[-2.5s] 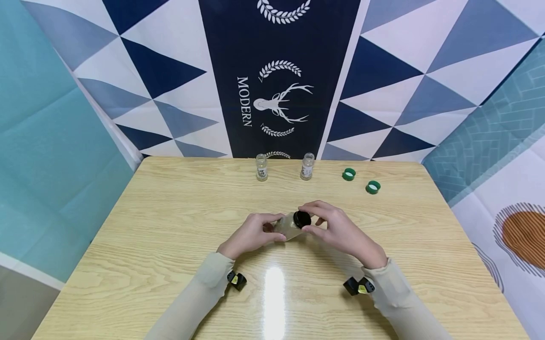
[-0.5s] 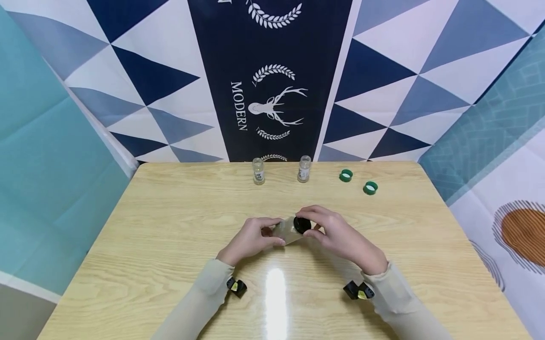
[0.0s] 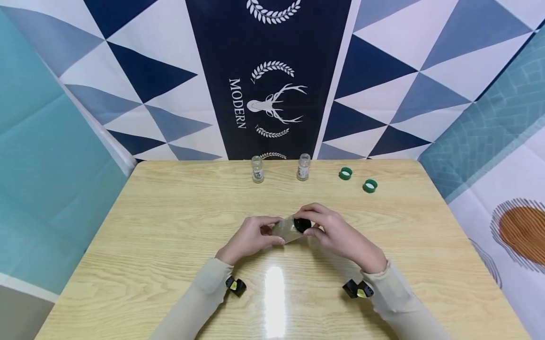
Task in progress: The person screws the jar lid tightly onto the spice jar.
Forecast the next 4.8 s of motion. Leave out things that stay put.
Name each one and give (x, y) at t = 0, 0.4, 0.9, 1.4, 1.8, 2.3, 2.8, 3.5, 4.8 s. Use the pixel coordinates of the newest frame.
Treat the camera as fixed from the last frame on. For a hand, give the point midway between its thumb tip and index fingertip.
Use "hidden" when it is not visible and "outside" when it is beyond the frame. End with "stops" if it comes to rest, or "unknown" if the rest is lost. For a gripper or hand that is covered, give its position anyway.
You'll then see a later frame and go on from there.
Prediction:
square glass spice jar: (287, 230) (286, 231) (286, 230) (284, 230) (282, 228) (281, 231) (278, 234) (268, 237) (258, 229)
black jar lid: (302, 224) (301, 224) (301, 224) (298, 223) (297, 223) (294, 223) (282, 221) (268, 221) (257, 216)
left hand: (294, 231) (293, 232) (293, 232) (292, 232) (290, 229) (290, 230) (284, 231) (274, 230) (262, 221)
right hand: (307, 224) (306, 226) (305, 224) (303, 223) (301, 223) (299, 224) (297, 228) (289, 232) (269, 227)

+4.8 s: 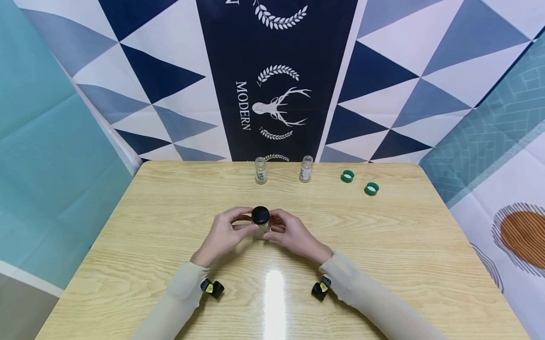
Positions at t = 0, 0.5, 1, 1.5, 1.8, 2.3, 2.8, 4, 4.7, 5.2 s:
square glass spice jar: (261, 229) (251, 225) (248, 221) (244, 219) (242, 217) (239, 214) (236, 212) (234, 208) stops
black jar lid: (261, 215) (251, 210) (246, 208) (243, 205) (240, 203) (236, 200) (234, 198) (232, 194) (231, 192) (229, 190)
left hand: (266, 220) (256, 216) (252, 213) (248, 210) (246, 208) (243, 205) (240, 202) (237, 198) (235, 198) (233, 196)
right hand: (272, 226) (263, 223) (260, 219) (256, 218) (254, 217) (251, 214) (249, 211) (247, 206) (245, 204) (245, 202)

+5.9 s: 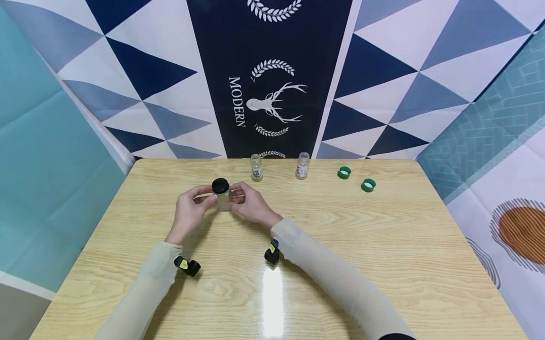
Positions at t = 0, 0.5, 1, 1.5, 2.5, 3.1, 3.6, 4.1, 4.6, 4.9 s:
square glass spice jar: (223, 200) (221, 198) (219, 196) (216, 195) (213, 193) (210, 193) (206, 194) stops
black jar lid: (221, 186) (218, 184) (216, 183) (213, 181) (210, 179) (206, 178) (202, 179) stops
left hand: (225, 193) (222, 190) (220, 189) (217, 187) (214, 185) (209, 187) (204, 187) (204, 186) (199, 186) (197, 183)
right hand: (237, 197) (236, 195) (235, 194) (234, 196) (230, 193) (227, 193) (225, 194) (225, 196) (226, 198) (235, 201)

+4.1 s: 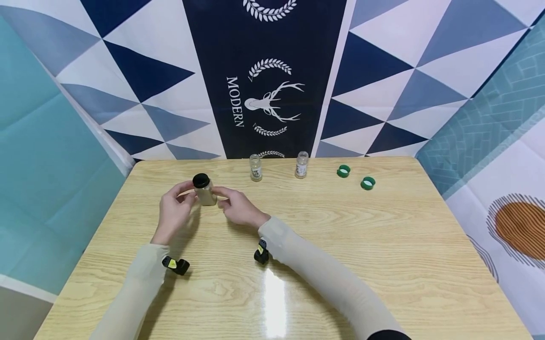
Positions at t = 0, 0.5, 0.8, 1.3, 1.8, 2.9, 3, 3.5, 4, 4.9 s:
left hand: (204, 186) (198, 186) (196, 183) (211, 183) (233, 188) (244, 175) (243, 172) (241, 162) (245, 166) (252, 168)
right hand: (224, 196) (226, 198) (234, 201) (256, 197) (271, 186) (270, 171) (268, 170) (264, 168) (263, 170) (263, 177)

